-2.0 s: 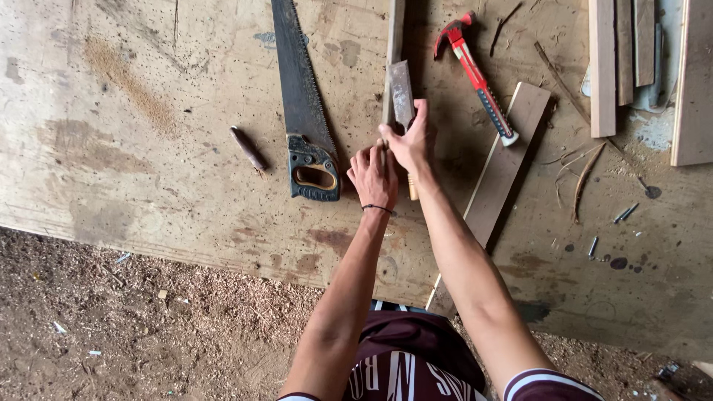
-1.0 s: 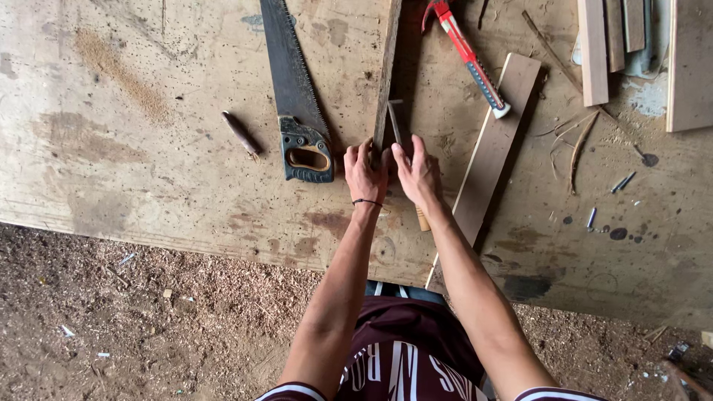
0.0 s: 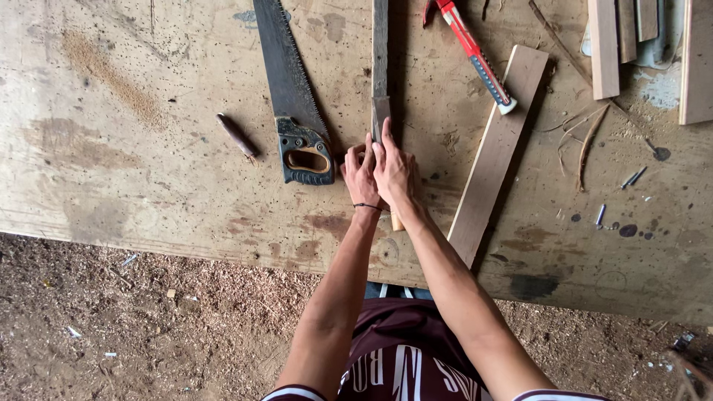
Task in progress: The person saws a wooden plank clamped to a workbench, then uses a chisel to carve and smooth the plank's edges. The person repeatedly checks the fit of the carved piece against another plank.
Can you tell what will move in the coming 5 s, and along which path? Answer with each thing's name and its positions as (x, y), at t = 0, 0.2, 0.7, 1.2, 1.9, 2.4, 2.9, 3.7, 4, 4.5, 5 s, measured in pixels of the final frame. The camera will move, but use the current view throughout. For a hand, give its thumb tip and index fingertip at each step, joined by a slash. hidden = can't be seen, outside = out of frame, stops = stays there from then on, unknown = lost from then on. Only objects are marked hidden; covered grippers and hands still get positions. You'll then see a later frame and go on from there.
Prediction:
wide chisel with wooden handle: (385, 145) (383, 127) (383, 81) (388, 77) (382, 37) outside (376, 6) outside outside outside outside
long weathered wood strip: (380, 69) (378, 64) (380, 23) (383, 21) (371, 23) (370, 15) (370, 9) (370, 22) (371, 16) (369, 6) (372, 6)
left hand: (379, 159)/(368, 134) (380, 162)/(368, 135) (384, 159)/(367, 129) (384, 112)/(367, 73) (365, 65)/outside (369, 11)/outside (365, 12)/outside (366, 12)/outside (366, 14)/outside (367, 17)/outside outside
right hand: (379, 145)/(393, 117) (373, 127)/(387, 98) (371, 74)/(386, 46) (379, 73)/(392, 48) (376, 41)/(389, 14) outside (367, 8)/outside outside outside outside outside

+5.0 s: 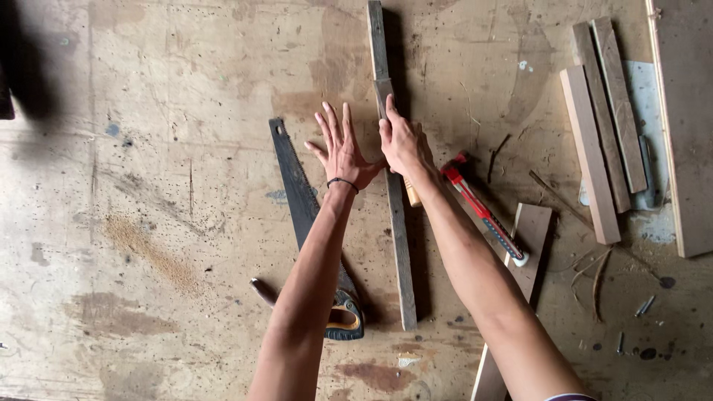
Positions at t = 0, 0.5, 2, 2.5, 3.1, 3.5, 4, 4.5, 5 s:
wide chisel with wooden handle: (391, 126) (393, 141) (401, 230) (392, 200) (404, 281) (404, 289) (405, 289) (394, 273) (410, 339)
long weathered wood strip: (392, 173) (388, 168) (384, 164) (381, 160) (380, 186) (386, 196) (387, 198) (386, 201) (388, 217)
left hand: (389, 165)/(342, 105) (388, 157)/(337, 107) (381, 142)/(337, 102) (379, 143)/(337, 102) (371, 135)/(332, 100) (381, 204)/(367, 187) (387, 205)/(367, 188) (383, 206)/(364, 191) (383, 200)/(364, 181)
right hand: (383, 123)/(392, 95) (380, 133)/(394, 106) (390, 230)/(400, 203) (384, 202)/(397, 175) (397, 284)/(408, 256) (396, 290)/(408, 261) (396, 285)/(406, 259) (387, 274)/(397, 250) (401, 339)/(414, 310)

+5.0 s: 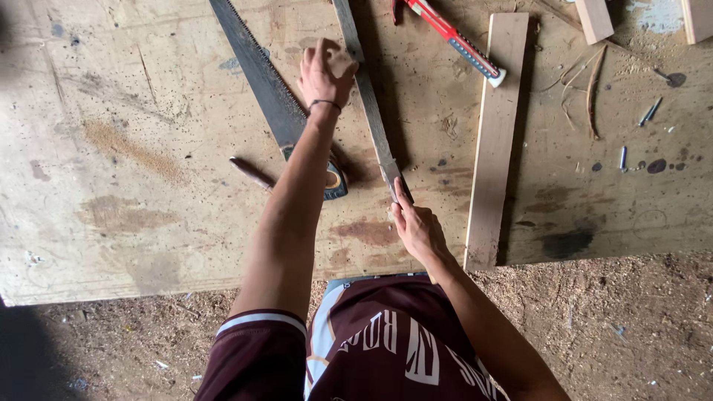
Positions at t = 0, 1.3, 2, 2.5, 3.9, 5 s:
wide chisel with wooden handle: (401, 205) (397, 208) (384, 200) (381, 205) (379, 187) (379, 177)
long weathered wood strip: (364, 84) (357, 93) (352, 94) (357, 99) (355, 96) (350, 84)
left hand: (355, 64)/(329, 44) (370, 109)/(357, 74) (359, 106)/(345, 76) (360, 105)/(355, 62) stops
right hand: (393, 207)/(402, 176) (387, 209)/(395, 180) (375, 204)/(382, 176) (374, 208)/(382, 181) (375, 182)/(372, 165) (371, 179)/(378, 153)

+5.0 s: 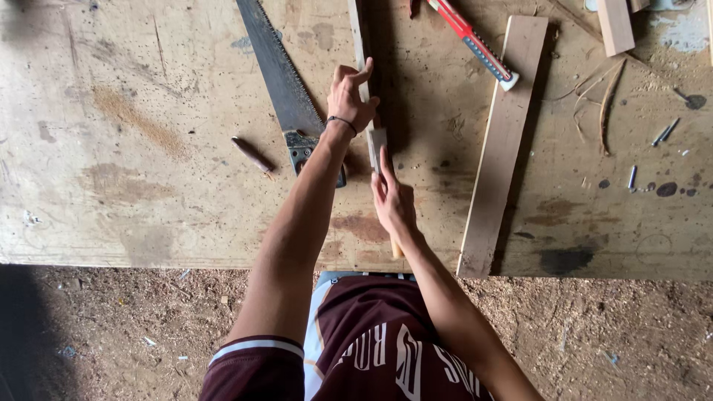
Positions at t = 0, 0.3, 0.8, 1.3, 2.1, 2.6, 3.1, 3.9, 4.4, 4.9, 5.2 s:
wide chisel with wooden handle: (383, 175) (388, 188) (392, 195) (389, 206) (379, 207) (378, 205) (386, 204) (385, 201) (397, 199) (392, 203) (392, 204)
long weathered wood strip: (363, 78) (367, 73) (361, 78) (359, 81) (363, 92) (364, 101) (364, 104) (365, 99) (368, 92) stops
left hand: (374, 103)/(371, 59) (372, 106)/(369, 67) (364, 92)/(360, 72) (357, 92)/(349, 74) (359, 97)/(360, 53) (360, 89)/(357, 54) (367, 162)/(358, 165) (356, 155)/(351, 159) (379, 125)/(366, 123) (385, 121)/(368, 105) (387, 121)/(368, 101)
right hand: (375, 176)/(384, 150) (380, 193)/(389, 164) (383, 199)/(392, 168) (376, 209)/(386, 179) (369, 209)/(383, 181) (368, 208)/(381, 179) (376, 208)/(386, 181) (375, 206)/(382, 178) (387, 202)/(398, 174) (383, 204)/(392, 179) (382, 205)/(394, 179)

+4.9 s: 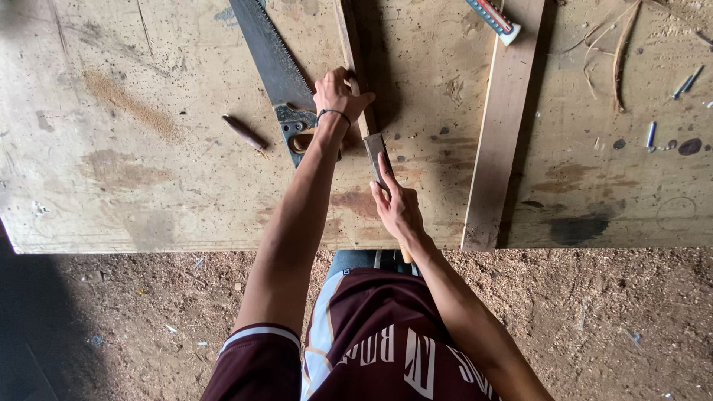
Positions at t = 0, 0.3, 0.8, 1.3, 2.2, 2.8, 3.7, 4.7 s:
wide chisel with wooden handle: (383, 182) (383, 183) (379, 175) (383, 175) (381, 176) (385, 172) (359, 78) (360, 86)
long weathered wood strip: (353, 65) (358, 65) (357, 67) (357, 66) (356, 65) (346, 50) (339, 4) outside
left hand: (372, 95)/(354, 79) (375, 95)/(354, 75) (374, 99)/(356, 82) (374, 95)/(352, 73) (369, 96)/(350, 82) (362, 95)/(344, 79) (354, 84)/(345, 68) (352, 88)/(348, 71)
right hand: (374, 183)/(382, 156) (373, 185)/(384, 156) (367, 174)/(379, 146) (373, 177)/(382, 148) (369, 174)/(377, 144) (376, 175)/(385, 145) (353, 74)/(355, 40) (351, 81)/(355, 54)

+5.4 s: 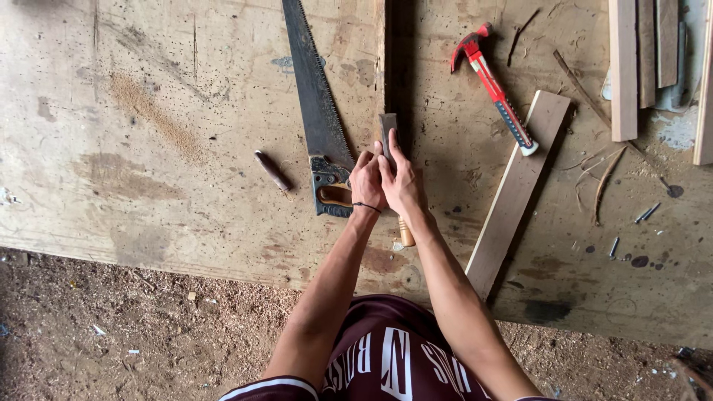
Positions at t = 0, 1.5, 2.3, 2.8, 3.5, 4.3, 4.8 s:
wide chisel with wooden handle: (392, 162) (398, 155) (399, 141) (397, 135) (398, 123) (434, 153) (428, 153)
left hand: (386, 163)/(382, 147) (395, 152)/(378, 129) (397, 151)/(377, 126) (401, 152)/(378, 126) (401, 149)/(377, 124) (402, 168)/(389, 151) (382, 169)/(371, 149)
right hand: (382, 156)/(395, 128) (391, 147)/(400, 121) (392, 132)/(402, 106) (389, 127)/(396, 98) (387, 117)/(398, 87) (426, 160)/(452, 121) (428, 163)/(439, 129)

